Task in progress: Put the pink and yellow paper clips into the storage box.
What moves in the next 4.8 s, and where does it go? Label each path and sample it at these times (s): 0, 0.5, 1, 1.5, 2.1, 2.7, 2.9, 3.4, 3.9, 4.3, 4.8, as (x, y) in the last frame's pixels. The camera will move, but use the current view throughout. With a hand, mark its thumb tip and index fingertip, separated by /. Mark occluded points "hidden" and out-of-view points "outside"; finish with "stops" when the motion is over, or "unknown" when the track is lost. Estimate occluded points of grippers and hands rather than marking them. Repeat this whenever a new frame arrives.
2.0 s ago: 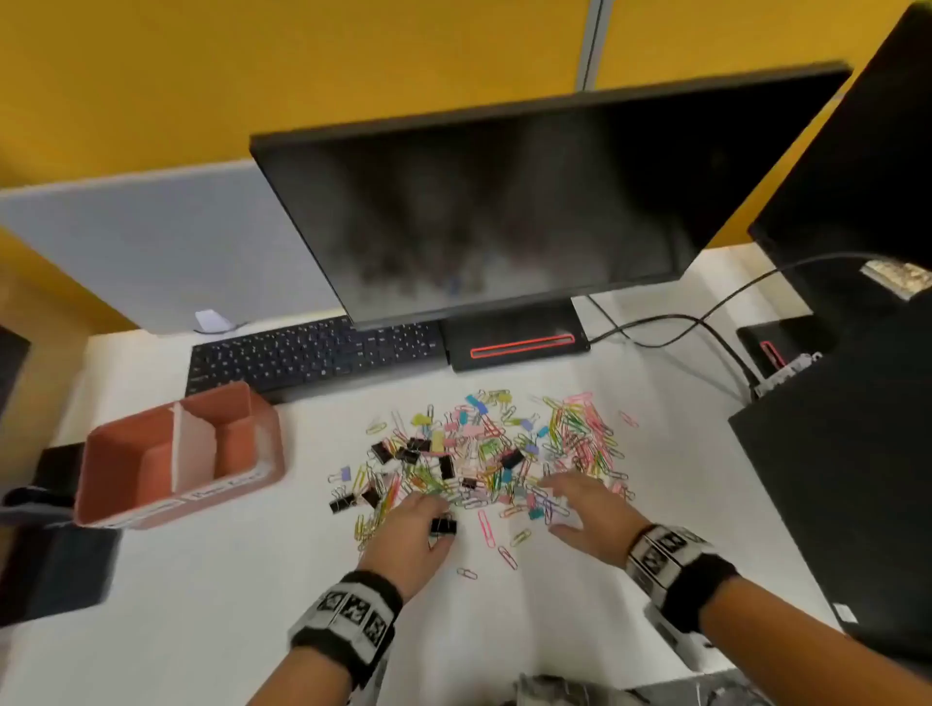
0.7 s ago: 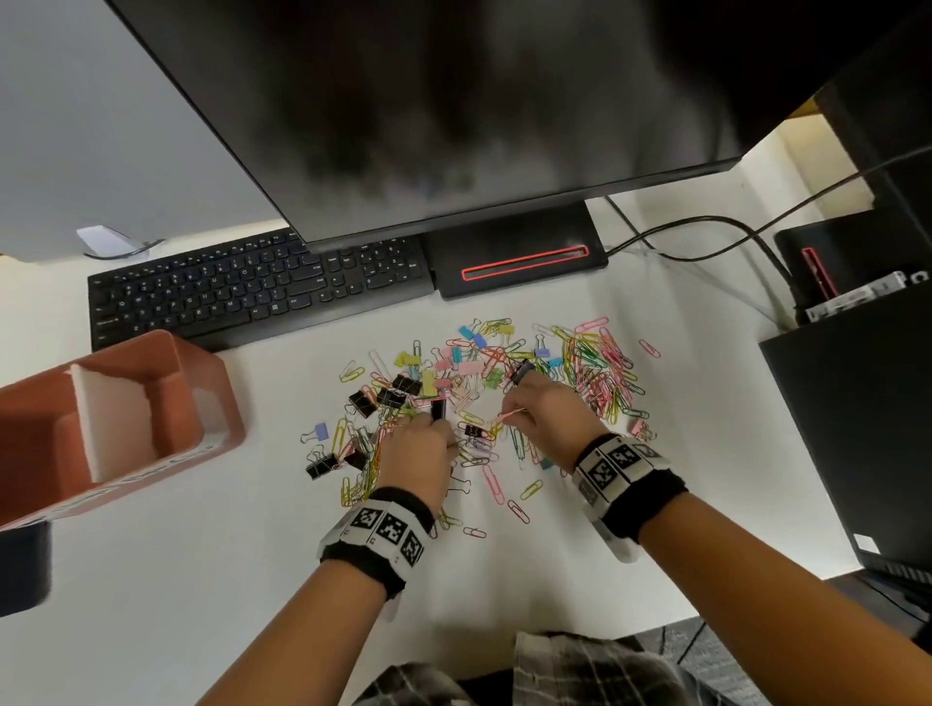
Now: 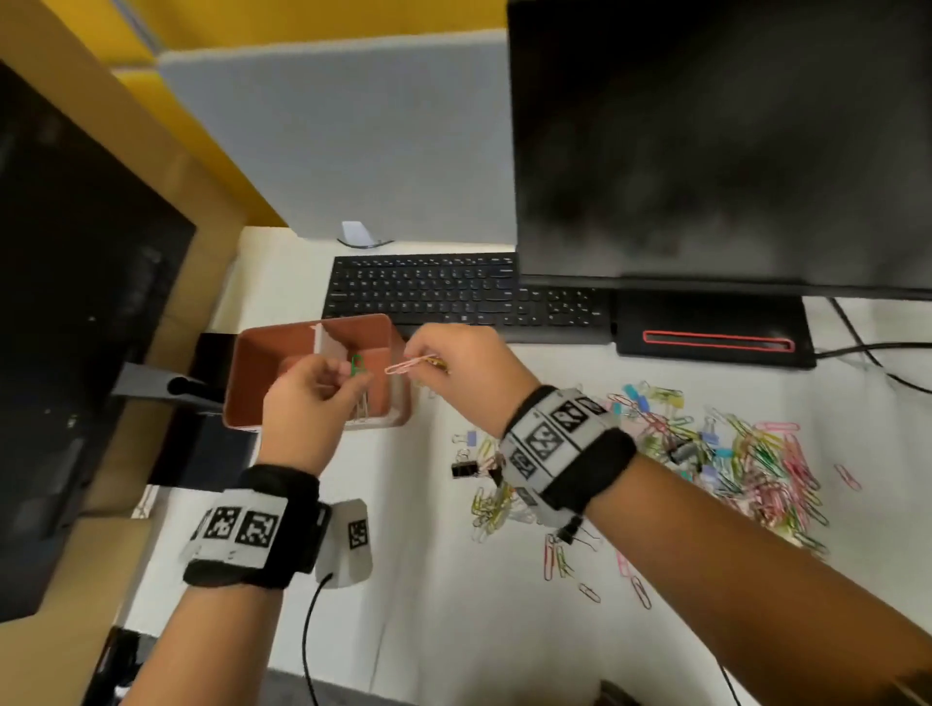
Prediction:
pink paper clip: (406, 364) (368, 381) (368, 381) (368, 381) (368, 381) hidden hidden hidden hidden hidden hidden
green paper clip: (355, 365) (373, 357) (373, 357) (373, 357) (373, 357) hidden hidden hidden hidden hidden hidden
yellow paper clip: hidden hidden hidden (496, 495) (413, 443) (374, 352) stops
yellow paper clip: hidden hidden hidden (506, 495) (464, 436) hidden hidden hidden hidden hidden hidden
long pink paper clip: hidden hidden hidden hidden hidden (451, 376) (451, 376) (451, 376) (451, 376) (463, 388) (477, 403)
left hand: (364, 374)/(353, 380) (403, 460)/(401, 464) (498, 524)/(490, 481) (479, 506)/(483, 499) (403, 457)/(401, 452) (362, 434)/(362, 419) (427, 503)/(420, 483) (434, 506)/(436, 505) (439, 470)/(442, 474) (453, 397)/(465, 400) (458, 402)/(468, 400)
right hand: (411, 366)/(409, 363) (486, 442)/(479, 439) (547, 518)/(555, 469) (515, 500)/(516, 482) (481, 435)/(480, 438) (415, 405)/(410, 394) (492, 484)/(487, 478) (508, 502)/(507, 503) (523, 485)/(521, 496) (521, 389)/(522, 394) (533, 409)/(510, 400)

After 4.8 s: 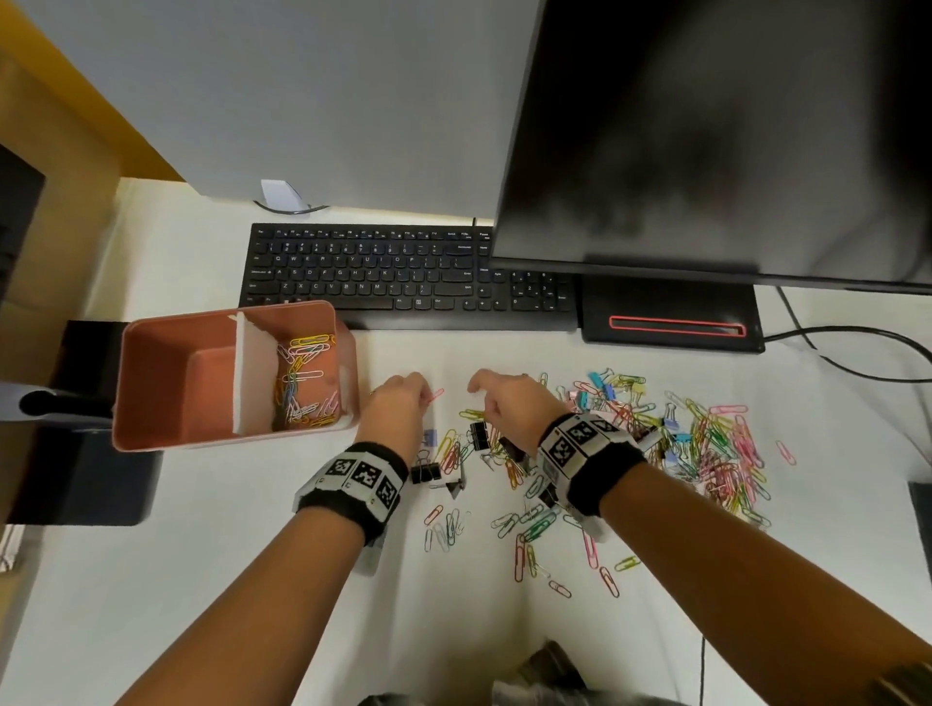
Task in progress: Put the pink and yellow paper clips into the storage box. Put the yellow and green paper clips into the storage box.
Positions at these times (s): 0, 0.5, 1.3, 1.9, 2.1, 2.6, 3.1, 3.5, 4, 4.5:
long pink paper clip: (434, 396) hidden hidden (259, 347) hidden hidden hidden hidden hidden hidden
bunch of yellow paper clips: hidden (494, 436) (493, 449) (306, 345) (309, 347) (309, 347) (309, 347) (309, 347) hidden hidden
bunch of yellow and green paper clips: hidden hidden hidden hidden hidden (451, 445) (457, 434) (450, 444) (459, 543) (458, 516)
left hand: (416, 399)/(426, 396) (453, 458)/(453, 463) (454, 470)/(459, 442) (262, 372)/(242, 363) (258, 381)/(241, 358) (428, 455)/(454, 438) (431, 434)/(453, 426) (439, 445)/(450, 445) (454, 548)/(446, 554) (448, 521)/(455, 508)
right hand: (499, 404)/(473, 394) (505, 441)/(484, 426) (512, 437)/(506, 444) (306, 360)/(292, 348) (304, 363)/(302, 329) (520, 446)/(514, 436) (494, 454)/(500, 457) (528, 438)/(514, 438) (510, 451)/(502, 448) (511, 564)/(491, 537)

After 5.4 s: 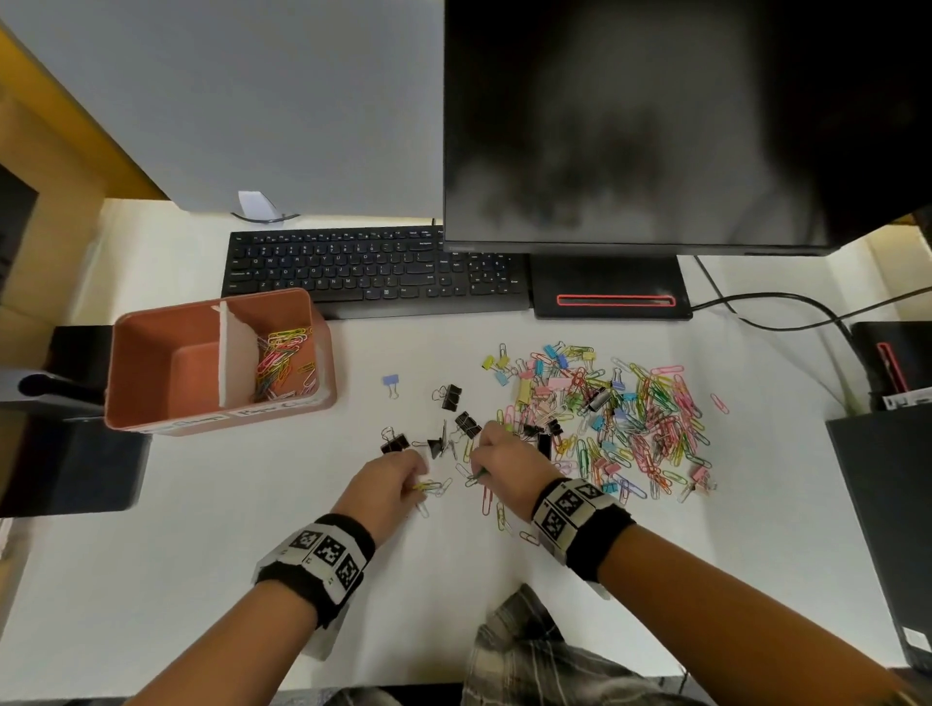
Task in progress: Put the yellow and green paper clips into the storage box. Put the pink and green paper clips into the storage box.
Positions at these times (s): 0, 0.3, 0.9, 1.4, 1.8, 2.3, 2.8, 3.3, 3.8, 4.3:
bunch of green paper clips: (475, 479) (480, 469) (476, 469) (271, 347) hidden hidden hidden hidden hidden hidden
left hand: (422, 489)/(426, 477) (438, 486)/(440, 469) (432, 469)/(428, 472) (248, 351)/(234, 328) (381, 478)/(363, 467) (397, 496)/(394, 481) (389, 483)/(404, 482) (396, 484)/(403, 482) (404, 477)/(401, 485) (385, 507)/(384, 493)
right hand: (486, 467)/(481, 471) (488, 470)/(478, 462) (485, 461)/(472, 462) (266, 355)/(260, 326) (438, 472)/(432, 460) (473, 465)/(462, 430) (476, 453)/(473, 450) (459, 460)/(460, 461) (466, 460)/(455, 463) (448, 469)/(434, 458)

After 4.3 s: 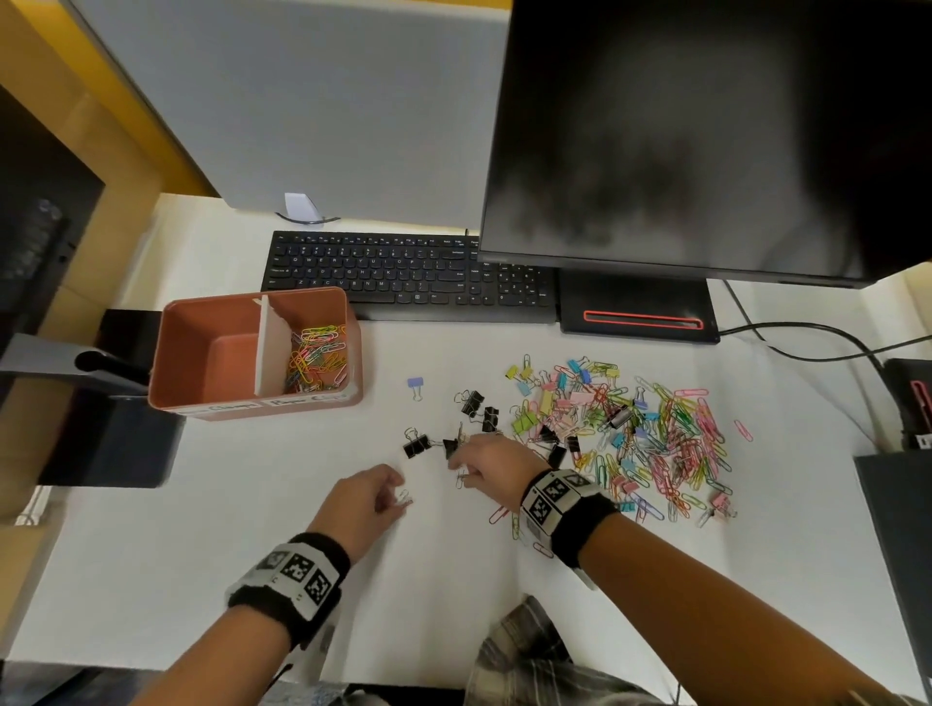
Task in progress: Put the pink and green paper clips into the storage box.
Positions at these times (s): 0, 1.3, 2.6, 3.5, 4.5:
pink paper clip: (402, 499) (507, 507) (474, 480) hidden hidden
bunch of green paper clips: hidden (525, 502) (505, 474) (310, 337) hidden
left hand: (403, 505)/(403, 491) (505, 513)/(504, 507) (460, 472)/(459, 475) (269, 344)/(276, 328) (510, 504)/(524, 499)
right hand: (467, 473)/(453, 462) (525, 510)/(518, 482) (524, 473)/(512, 468) (313, 351)/(310, 317) (588, 507)/(577, 487)

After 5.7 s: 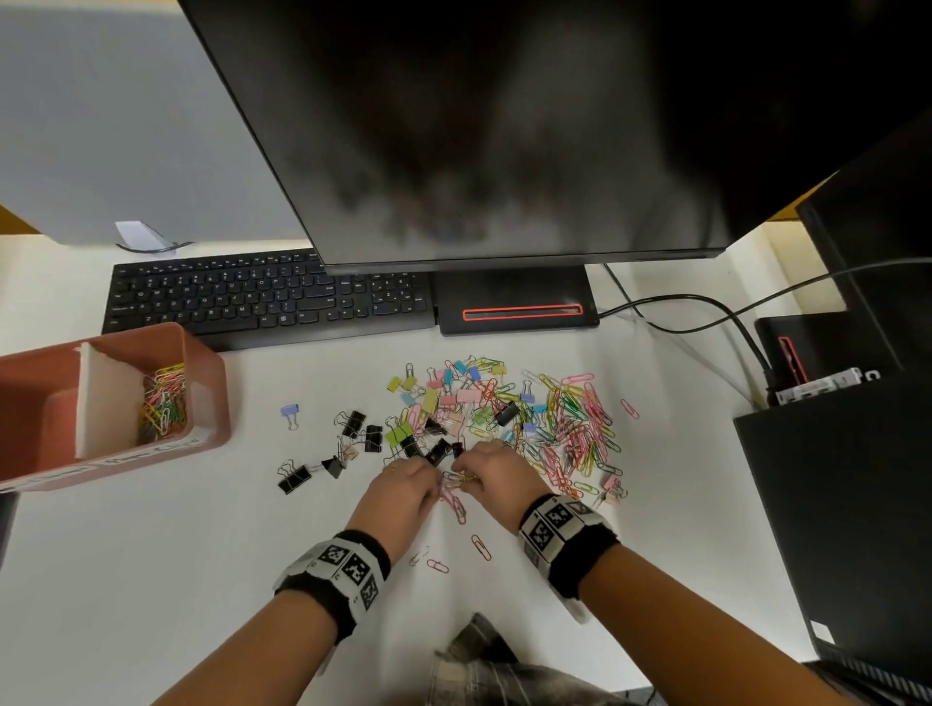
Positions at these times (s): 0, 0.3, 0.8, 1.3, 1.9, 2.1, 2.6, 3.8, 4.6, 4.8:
bunch of pink and white paper clips: (441, 491) (433, 483) (425, 483) (129, 400) hidden hidden hidden hidden hidden hidden
bunch of pink paper clips: hidden hidden hidden hidden hidden hidden hidden (406, 429) (408, 460) (428, 455)
black binder clip: (294, 477) (294, 477) (294, 477) (294, 477) (294, 477) (293, 478) hidden (259, 456) stops
black binder clip: (333, 466) (333, 466) (333, 466) (333, 466) (333, 466) (333, 466) (317, 459) (281, 455) stops
black binder clip: (412, 448) (412, 448) (412, 448) (412, 448) (412, 448) (412, 448) (404, 446) (426, 489) stops
left hand: (435, 499)/(432, 503) (429, 483)/(432, 473) (415, 480)/(418, 481) (141, 425)/(133, 428) (151, 465)/(162, 461) (264, 498)/(269, 475) (329, 456)/(331, 436) (394, 472)/(389, 451) (374, 483)/(382, 460) (366, 486)/(370, 474)
right hand: (463, 478)/(457, 467) (465, 471)/(463, 475) (472, 457)/(470, 466) (211, 419)/(208, 416) (246, 408)/(243, 407) (395, 447)/(392, 441) (384, 460)/(387, 427) (416, 419)/(404, 421) (416, 453)/(419, 449) (437, 450)/(438, 447)

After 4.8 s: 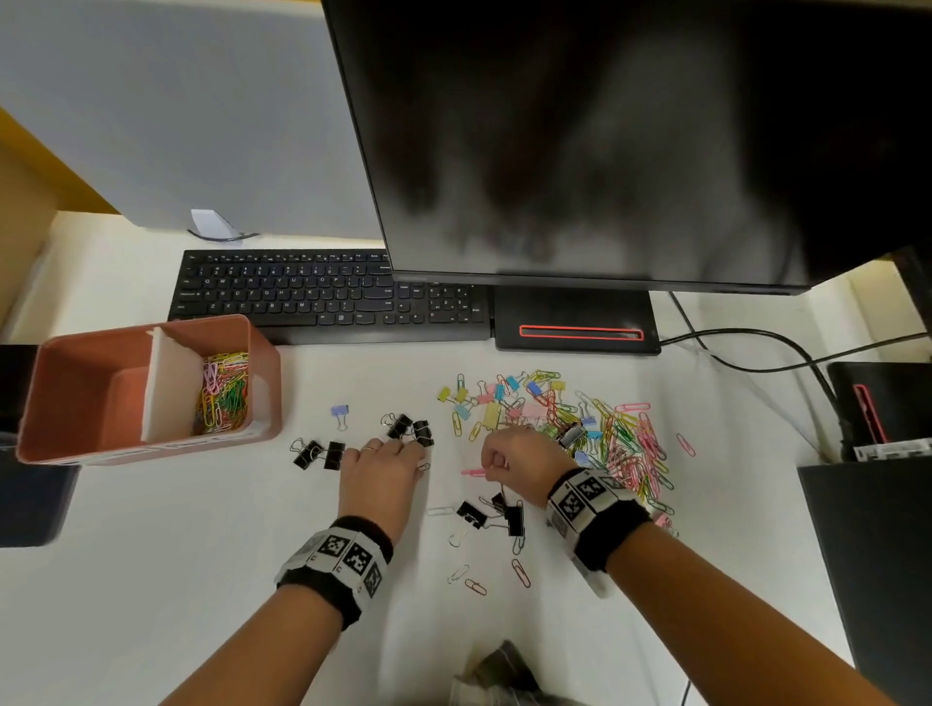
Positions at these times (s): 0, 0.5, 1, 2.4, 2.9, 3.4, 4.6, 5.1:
bunch of pink paper clips: (475, 472) (456, 431) (476, 453) (509, 519) (514, 526) (527, 536) (440, 558) (176, 368)
small pink paper clip: (475, 587) (475, 587) (475, 587) (475, 587) (480, 576) hidden (273, 505) hidden
left hand: (410, 496)/(416, 484) (425, 474)/(432, 476) (438, 513)/(445, 513) (443, 536)/(447, 538) (471, 605)/(474, 602) (440, 577)/(448, 571) (293, 510)/(296, 514) (176, 387)/(175, 378)
right hand: (485, 467)/(485, 464) (470, 424)/(463, 424) (481, 449)/(479, 446) (513, 511)/(515, 506) (515, 521)/(513, 517) (524, 537)/(529, 534) (448, 553)/(453, 555) (189, 379)/(198, 373)

